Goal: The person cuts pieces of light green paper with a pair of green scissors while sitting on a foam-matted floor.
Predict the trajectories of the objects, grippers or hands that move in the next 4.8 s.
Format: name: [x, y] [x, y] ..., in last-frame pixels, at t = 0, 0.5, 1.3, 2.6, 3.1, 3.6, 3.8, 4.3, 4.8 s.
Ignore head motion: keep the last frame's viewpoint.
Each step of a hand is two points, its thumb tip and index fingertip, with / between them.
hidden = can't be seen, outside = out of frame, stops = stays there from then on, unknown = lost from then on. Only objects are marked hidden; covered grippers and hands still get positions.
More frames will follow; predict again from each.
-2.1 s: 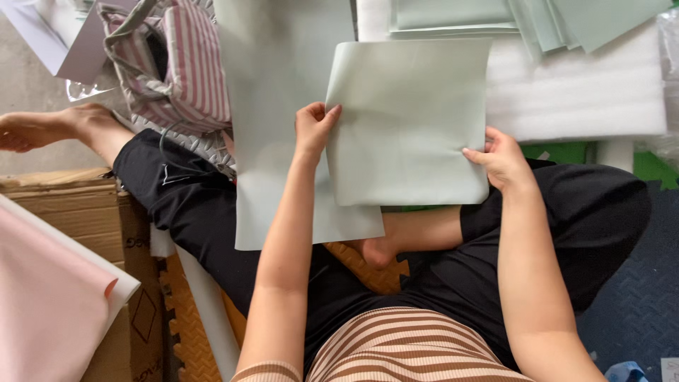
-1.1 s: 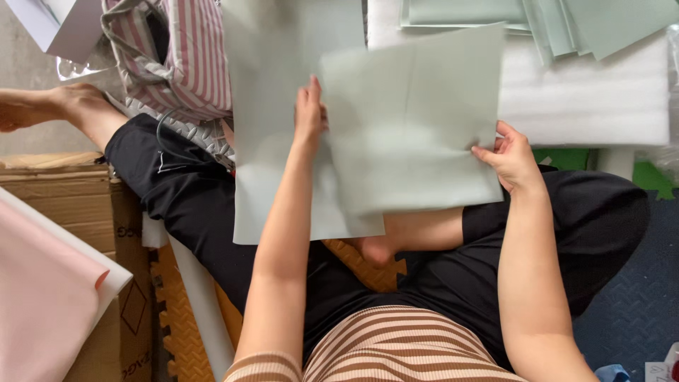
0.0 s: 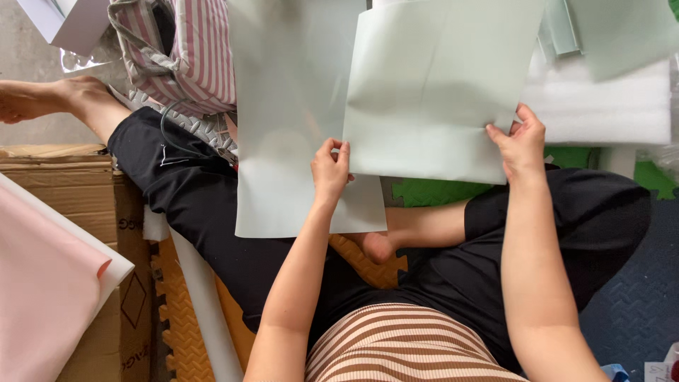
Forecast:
folded light green paper sheet: [437, 90] [470, 56] [498, 37] [470, 58] stops
large light green paper sheet: [297, 106] [297, 106] [297, 106] [318, 106] outside [39, 272] [88, 280] stops
green-handled scissors: hidden hidden hidden hidden [308, 55] [308, 55] [308, 55] [324, 72] [401, 151]
left hand: [345, 150]/[348, 157] [376, 109]/[377, 113] [396, 53]/[395, 59] [226, 106]/[221, 103] outside unknown
right hand: [482, 128]/[502, 100] [525, 81]/[541, 52] [571, 27]/[582, 2] [413, 82]/[415, 47] [416, 87]/[418, 52] [418, 81]/[422, 46] [420, 82]/[423, 46] [411, 119]/[414, 82] [411, 105]/[413, 85]

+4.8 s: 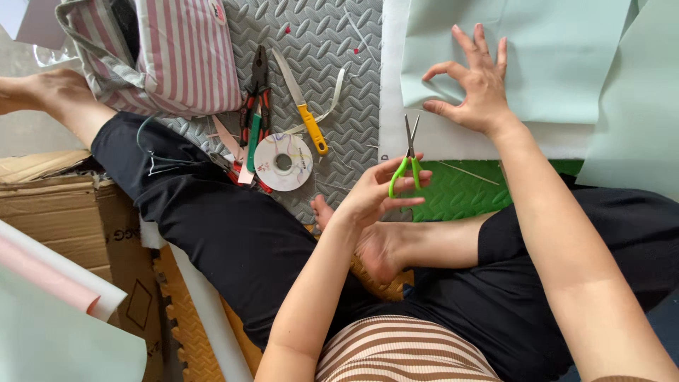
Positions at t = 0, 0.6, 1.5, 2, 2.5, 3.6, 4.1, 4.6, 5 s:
green-handled scissors: [408, 162] [400, 144] [374, 161] [385, 157] [385, 162] [382, 157] [381, 154] [380, 154] [378, 142]
left hand: [413, 184]/[421, 162] [406, 163]/[416, 144] [376, 176]/[388, 156] [384, 175]/[393, 152] [387, 179]/[393, 156] [382, 172]/[392, 152] [382, 172]/[392, 150] [381, 168]/[389, 151] [381, 158]/[389, 139]
right hand: [423, 109]/[427, 83] [427, 102]/[428, 80] [378, 87]/[389, 49] [387, 84]/[389, 43] [388, 84]/[389, 44] [386, 84]/[389, 43] [385, 84]/[388, 43] [383, 83]/[386, 44] [384, 84]/[382, 45]

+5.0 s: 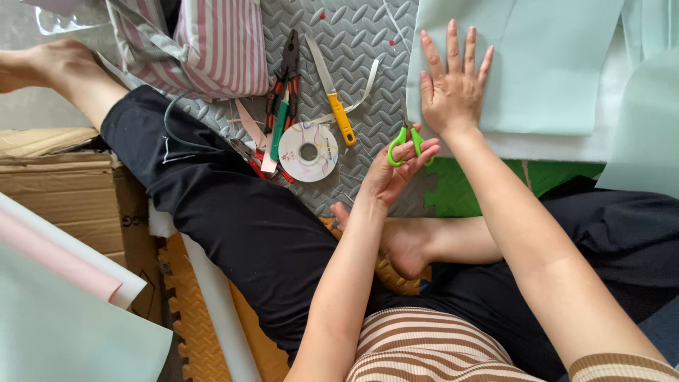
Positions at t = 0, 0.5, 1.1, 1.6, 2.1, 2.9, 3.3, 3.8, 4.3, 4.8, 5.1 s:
green-handled scissors: [406, 136] [405, 141] [403, 137] [404, 130] [408, 130] [406, 126] [405, 114] [405, 96] [406, 77] [407, 61] [408, 60]
left hand: [415, 151]/[420, 134] [411, 153]/[415, 134] [408, 152]/[399, 144] [411, 143]/[399, 137] [416, 141]/[412, 136] [414, 140]/[401, 137] [414, 130]/[406, 128] [408, 111]/[405, 106] [409, 90]/[411, 83] [413, 71]/[413, 68] [411, 76]/[414, 70]
right hand: [421, 77]/[425, 38] [422, 80]/[421, 42] [421, 80]/[425, 40] [422, 80]/[425, 40] [422, 79]/[427, 39] [422, 79]/[427, 38] [421, 81]/[427, 39] [421, 81]/[427, 40] [421, 81]/[427, 41] [432, 73]/[428, 32] [439, 35]/[434, 1]

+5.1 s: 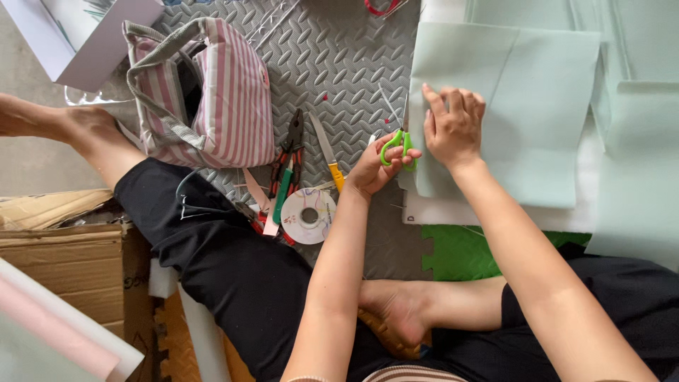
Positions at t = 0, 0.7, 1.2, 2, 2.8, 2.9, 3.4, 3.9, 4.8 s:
folded light green paper sheet: [501, 115] [501, 115] [501, 115] [501, 115] [495, 118] [497, 117] [442, 77] [507, 27] [542, 48]
green-handled scissors: [400, 140] [402, 126] [405, 108] [407, 65] [357, 117] stops
narrow light green paper sheet: [640, 170] [640, 170] [640, 170] [640, 170] [640, 170] [640, 170] [640, 170] outside [644, 132]
left hand: [404, 151]/[406, 145] [405, 137]/[408, 131] [407, 119]/[412, 113] [409, 65]/[412, 67] [416, 126]/[392, 123] [415, 126]/[401, 132] [348, 102]/[344, 110] [407, 37]/[404, 39] [240, 210]/[234, 198]
right hand: [427, 117]/[422, 90] [421, 115]/[422, 78] [422, 115]/[423, 79] [420, 115]/[421, 80] [635, 147]/[669, 117] [662, 156]/outside [583, 96]/[620, 41] [656, 74]/[639, 42] [582, 190]/[594, 170]

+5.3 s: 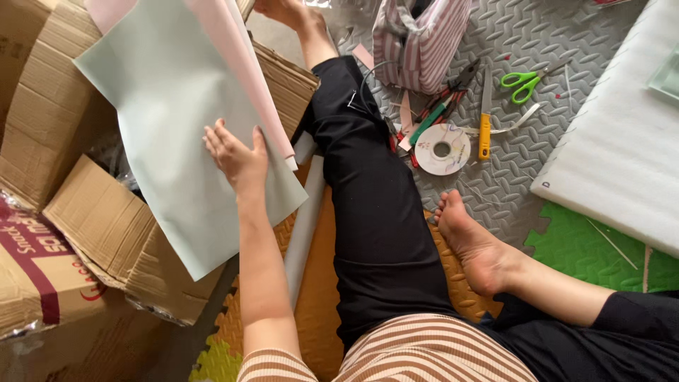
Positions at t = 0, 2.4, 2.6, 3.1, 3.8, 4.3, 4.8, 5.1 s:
large light green paper sheet: [186, 133] outside outside outside [659, 176] [635, 177] [631, 178] [627, 180]
left hand: [257, 132]/[222, 125] [548, 152]/[551, 132] [595, 99]/[603, 90] outside [564, 148]/[552, 141] [536, 161]/[525, 152] [525, 145]/[518, 150] [547, 128]/[536, 133]
right hand: [457, 192]/[443, 197] outside outside outside outside outside outside outside

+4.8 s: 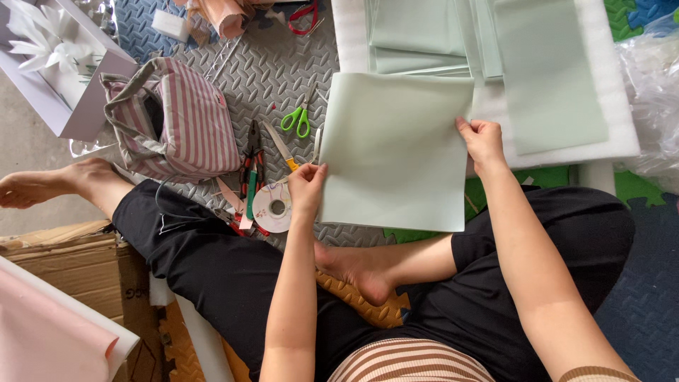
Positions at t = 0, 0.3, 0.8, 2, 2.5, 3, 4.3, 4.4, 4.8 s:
large light green paper sheet: [396, 152] [394, 156] [389, 162] [399, 151] [437, 93] [426, 81] [417, 86] stops
green-handled scissors: [299, 116] [299, 116] [299, 116] [299, 116] [299, 116] [299, 116] [366, 197] [365, 191] [353, 192]
left hand: [329, 162]/[328, 169] [330, 142]/[329, 149] [321, 123]/[318, 133] [331, 179]/[333, 189] [344, 149]/[340, 161] [364, 130]/[355, 137] [374, 212]/[382, 196] [374, 205]/[382, 190] [356, 200]/[367, 186]
right hand: [455, 118]/[454, 130] [450, 121]/[454, 136] [446, 123]/[450, 139] [462, 111]/[467, 128] [533, 19]/[546, 64] [486, 26]/[518, 3] [369, 160]/[366, 139] [369, 160]/[366, 139] [361, 139]/[362, 116]

